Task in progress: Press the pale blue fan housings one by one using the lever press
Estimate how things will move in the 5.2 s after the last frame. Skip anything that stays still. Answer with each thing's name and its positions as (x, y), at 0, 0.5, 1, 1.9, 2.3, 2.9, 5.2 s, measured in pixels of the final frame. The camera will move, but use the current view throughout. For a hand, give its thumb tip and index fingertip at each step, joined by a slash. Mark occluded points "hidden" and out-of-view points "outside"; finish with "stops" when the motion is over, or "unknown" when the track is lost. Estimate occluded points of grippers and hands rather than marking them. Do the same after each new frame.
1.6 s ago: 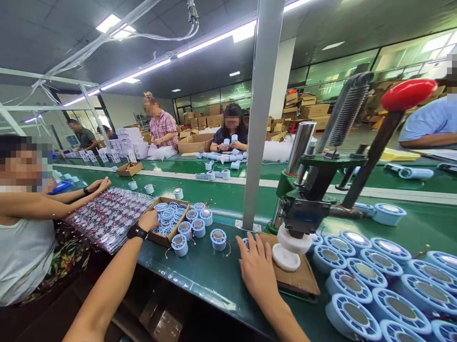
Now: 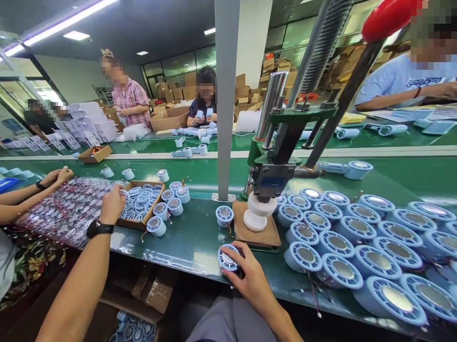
red-knobbed press lever: (346, 95) (346, 95) (346, 95) (336, 104) (364, 97) (387, 90) (341, 102)
pale blue fan housing: (228, 258) (229, 258) (228, 257) (255, 215) (264, 218) (260, 221) (239, 214)
pale blue fan housing: (163, 175) (163, 175) (163, 175) (163, 175) (163, 175) (163, 175) (189, 250)
pale blue slotted ring cover: (124, 198) (204, 249) (226, 254) (251, 211) hidden hidden (225, 211)
left hand: (125, 197)/(127, 190) (206, 253)/(210, 234) (223, 266)/(225, 233) (260, 221)/(256, 202) (267, 224)/(262, 202) (266, 221)/(243, 189) (134, 198)/(131, 201)
right hand: (226, 268)/(218, 250) (229, 269)/(221, 250) (230, 265)/(233, 239) outside/(328, 26) outside (435, 9)/(391, 32) (191, 260)/(183, 246)

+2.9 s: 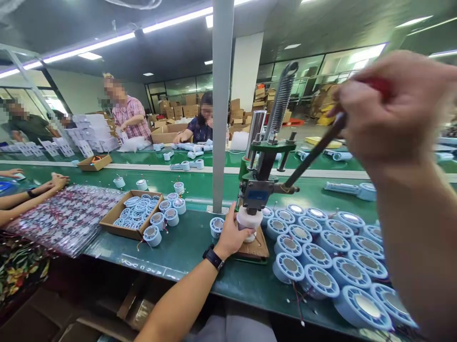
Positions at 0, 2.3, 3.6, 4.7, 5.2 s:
red-knobbed press lever: (332, 133) (307, 137) (307, 137) (304, 134) (346, 156)
pale blue fan housing: (248, 229) (222, 216) stops
pale blue fan housing: (179, 187) (183, 261) (218, 269) (231, 229) (246, 229)
pale blue slotted ring cover: hidden hidden (192, 253) (231, 226) (220, 225)
left hand: (255, 232)/(235, 202) (133, 207)/(130, 209) (196, 262)/(193, 238) (237, 236)/(234, 218) (255, 238)/(248, 210)
right hand: (344, 93)/(326, 99) (184, 270)/(177, 255) (216, 273)/(220, 252) (345, 83)/(321, 100) (421, 88)/(325, 121)

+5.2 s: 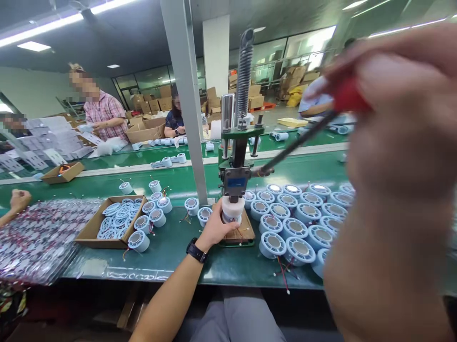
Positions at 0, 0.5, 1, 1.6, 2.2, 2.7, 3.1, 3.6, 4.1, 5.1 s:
red-knobbed press lever: (311, 131) (286, 125) (270, 121) (274, 114) (274, 114) (274, 114) (274, 114) (274, 114) (274, 114) (271, 118)
pale blue fan housing: (232, 216) (233, 217) (188, 223) (189, 214) stops
pale blue fan housing: (155, 187) (155, 187) (155, 187) (167, 183) (179, 241) (177, 262) (199, 258) (202, 257) (199, 255) (215, 221)
pale blue slotted ring cover: (206, 218) (196, 219) (188, 221) hidden hidden (192, 212) stops
pale blue slotted ring cover: hidden hidden hidden hidden hidden hidden (135, 234) (181, 254) (201, 254) (214, 220)
left hand: (240, 224)/(232, 197) (241, 219)/(225, 195) (190, 231)/(184, 216) (173, 180)/(170, 176) (179, 255)/(187, 233) (113, 218)/(107, 218) (138, 230)/(142, 224) (182, 264)/(183, 241) (201, 264)/(199, 236) (221, 231)/(212, 213)

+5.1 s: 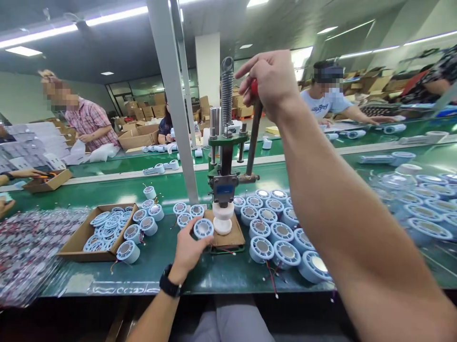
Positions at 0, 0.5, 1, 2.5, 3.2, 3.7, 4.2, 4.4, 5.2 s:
red-knobbed press lever: (254, 131) (257, 133) (287, 179) (251, 131) stops
pale blue fan housing: (204, 230) (222, 223) (222, 224) (193, 234) (196, 229) stops
pale blue fan housing: (150, 193) (150, 193) (150, 193) (165, 191) (174, 250) (169, 266) (197, 263) (198, 263) (191, 269)
pale blue slotted ring cover: (204, 228) hidden hidden (193, 232) (195, 226) stops
pale blue slotted ring cover: hidden hidden hidden hidden hidden hidden (167, 262) (179, 266) (194, 267)
left hand: (210, 240)/(203, 221) (230, 227)/(221, 207) (227, 231)/(211, 204) (164, 191)/(170, 182) (183, 264)/(177, 247) (110, 228)/(111, 223) (157, 255)/(161, 249) (176, 264)/(179, 251) (192, 278)/(185, 244)
right hand: (258, 61)/(240, 79) (283, 55)/(245, 72) (324, 168)/(289, 174) (188, 243)/(180, 234) (188, 247)/(174, 233) (177, 266)/(167, 260) (202, 272)/(195, 258) (202, 273)/(195, 260) (199, 279)/(198, 248)

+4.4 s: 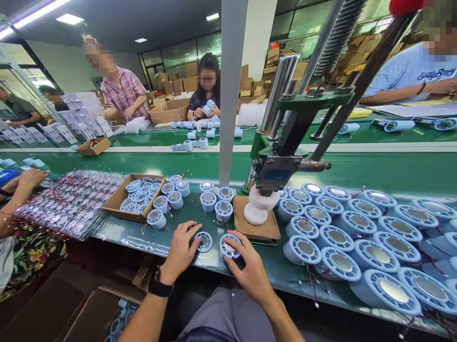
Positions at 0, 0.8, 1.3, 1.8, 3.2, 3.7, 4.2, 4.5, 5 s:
red-knobbed press lever: (357, 84) (357, 84) (357, 84) (347, 94) hidden hidden (358, 85) stops
pale blue fan housing: (230, 247) (220, 250) (222, 249) (247, 207) (259, 212) (200, 222) (197, 212) stops
pale blue fan housing: (156, 219) (156, 219) (156, 219) (156, 219) (156, 219) (156, 219) (156, 219) (156, 219) (173, 242)
pale blue slotted ring cover: (203, 241) (220, 247) (222, 247) (245, 203) hidden (200, 218) (197, 209) stops
left hand: (201, 239)/(204, 228) (217, 257)/(214, 224) (223, 258)/(223, 233) (253, 213)/(249, 196) (270, 216)/(250, 185) (208, 230)/(201, 211) (152, 187)/(154, 183) (152, 181)/(150, 178) (145, 214)/(148, 209)
right hand: (229, 255)/(222, 241) (223, 259)/(227, 230) (232, 265)/(220, 235) outside/(383, 11) unknown

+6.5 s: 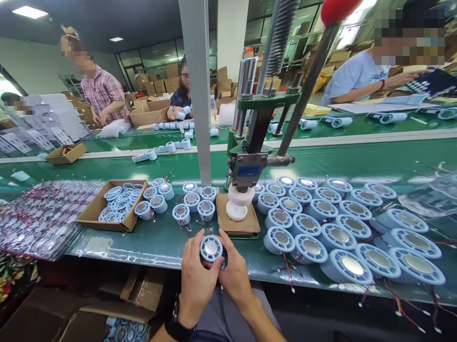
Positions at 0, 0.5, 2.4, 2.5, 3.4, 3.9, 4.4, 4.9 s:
red-knobbed press lever: (308, 84) (308, 84) (298, 95) (301, 90) (307, 87) stops
pale blue fan housing: (211, 252) (212, 250) (199, 235) (192, 229) (193, 221) stops
pale blue fan housing: (159, 203) (159, 203) (159, 203) (159, 203) (168, 232) (178, 250) (239, 257) (243, 253)
pale blue slotted ring cover: (211, 248) (212, 249) (199, 234) (192, 228) (193, 218) stops
pale blue slotted ring cover: hidden hidden hidden hidden hidden (131, 189) (207, 251) (210, 248)
left hand: (213, 255)/(204, 231) (216, 257)/(208, 235) (205, 244)/(203, 227) (195, 241)/(197, 224) (134, 230)/(149, 217) (134, 188)/(132, 192) (211, 265)/(213, 238) (211, 266)/(214, 233)
right hand: (213, 255)/(218, 230) (219, 260)/(211, 238) outside/(300, 19) (291, 67)/(287, 44) (162, 243)/(157, 228) (179, 263)/(169, 252) (243, 266)/(228, 254) (240, 259)/(242, 242)

